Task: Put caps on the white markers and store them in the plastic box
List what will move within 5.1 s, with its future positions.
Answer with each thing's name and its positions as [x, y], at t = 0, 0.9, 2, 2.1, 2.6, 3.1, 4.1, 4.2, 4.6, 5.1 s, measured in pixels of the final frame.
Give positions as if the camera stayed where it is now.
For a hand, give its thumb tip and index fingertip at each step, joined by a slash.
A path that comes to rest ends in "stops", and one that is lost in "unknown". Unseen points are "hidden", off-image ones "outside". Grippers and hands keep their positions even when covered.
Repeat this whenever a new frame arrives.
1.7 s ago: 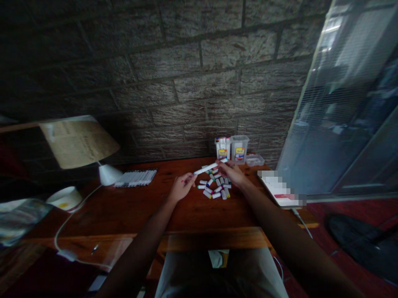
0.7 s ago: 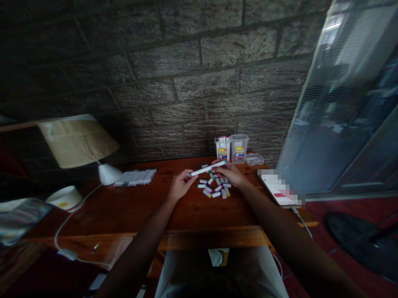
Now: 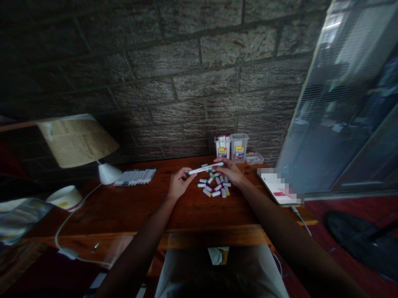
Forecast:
left hand: [195, 175]/[193, 172] [193, 173]/[191, 169] [190, 171]/[187, 165] [191, 171]/[187, 165] [193, 173]/[190, 163] [193, 172]/[191, 166] stops
right hand: [213, 169]/[214, 162] [214, 168]/[213, 163] [212, 170]/[211, 166] [211, 171]/[210, 168] [209, 171]/[207, 172] [209, 176]/[209, 173] [209, 175]/[208, 170] stops

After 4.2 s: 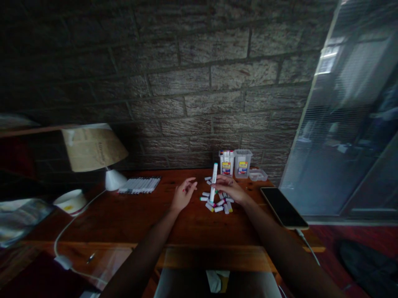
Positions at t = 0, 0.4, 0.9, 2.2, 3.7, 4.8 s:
white marker with teal-ended cap: [213, 182] [214, 183] [213, 183] [213, 183] [224, 172] [228, 151]
right hand: [213, 186]/[212, 182] [213, 187]/[213, 182] [212, 187]/[212, 182] [212, 188]/[210, 182] [225, 171]/[227, 165] [228, 148]/[227, 139]

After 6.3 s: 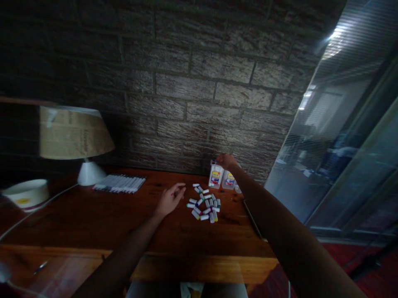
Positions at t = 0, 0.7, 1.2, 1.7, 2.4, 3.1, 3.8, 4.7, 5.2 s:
right hand: [217, 164]/[216, 161] [217, 164]/[217, 162] [219, 164]/[218, 163] [217, 163]/[217, 164] [220, 164]/[217, 162] [222, 170]/[219, 174] unknown

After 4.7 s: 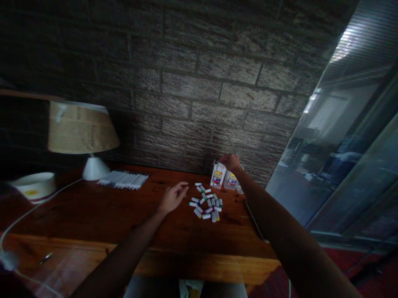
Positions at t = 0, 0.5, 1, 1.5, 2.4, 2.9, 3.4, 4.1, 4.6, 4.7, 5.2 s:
left hand: [188, 188]/[188, 185] [188, 188]/[188, 185] [188, 189]/[189, 186] [189, 189]/[189, 185] [191, 176]/[189, 180] [189, 176]/[187, 181] [189, 176]/[187, 180] [188, 176]/[187, 181] [189, 176]/[188, 181] [190, 177]/[188, 181] [191, 180]/[192, 179]
right hand: [224, 162]/[220, 161] [226, 163]/[222, 162] [252, 188]/[248, 185] [255, 191]/[249, 184] [228, 154]/[226, 159] [220, 163]/[220, 162] [221, 162]/[220, 162] [223, 163]/[221, 162] [227, 159]/[226, 159] [225, 158]/[224, 160] [207, 173]/[206, 177]

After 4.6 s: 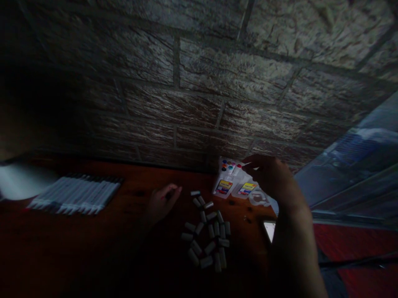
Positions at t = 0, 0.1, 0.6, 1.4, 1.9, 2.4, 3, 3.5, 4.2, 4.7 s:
left hand: [180, 189]/[179, 194] [181, 190]/[180, 194] [183, 193]/[185, 189] [184, 194]/[184, 192] [185, 194]/[186, 191] [184, 192]/[185, 190] [183, 192]/[183, 191] [184, 192]/[184, 191] [173, 192]/[173, 186] [146, 189]/[141, 182]
right hand: [245, 167]/[242, 165] [242, 168]/[239, 168] [209, 191]/[207, 194] [215, 195]/[211, 190] [192, 207]/[191, 195] [212, 196]/[207, 202] [222, 191]/[215, 200] unknown

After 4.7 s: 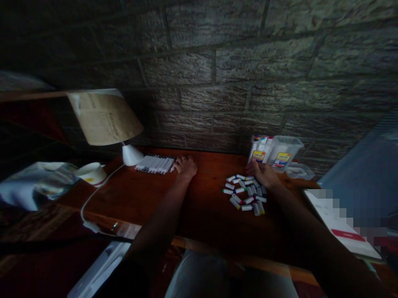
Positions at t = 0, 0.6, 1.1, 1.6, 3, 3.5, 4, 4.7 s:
uncapped white marker with grey tip: [173, 166] [202, 169] [228, 168] [232, 174] [222, 156] [231, 159] [231, 161] [233, 162]
left hand: [194, 162]/[190, 159] [208, 170]/[206, 170] [230, 158]/[231, 159] [237, 168]/[229, 167] [223, 151]/[222, 158] [230, 158]/[231, 157] [232, 161]/[232, 160] [233, 162]/[235, 161]
right hand: [251, 160]/[245, 170] [245, 162]/[242, 172] [244, 162]/[240, 166] [234, 175]/[233, 166] [233, 169]/[230, 166] [235, 166]/[230, 167] [235, 169]/[229, 170] [236, 169]/[229, 172]

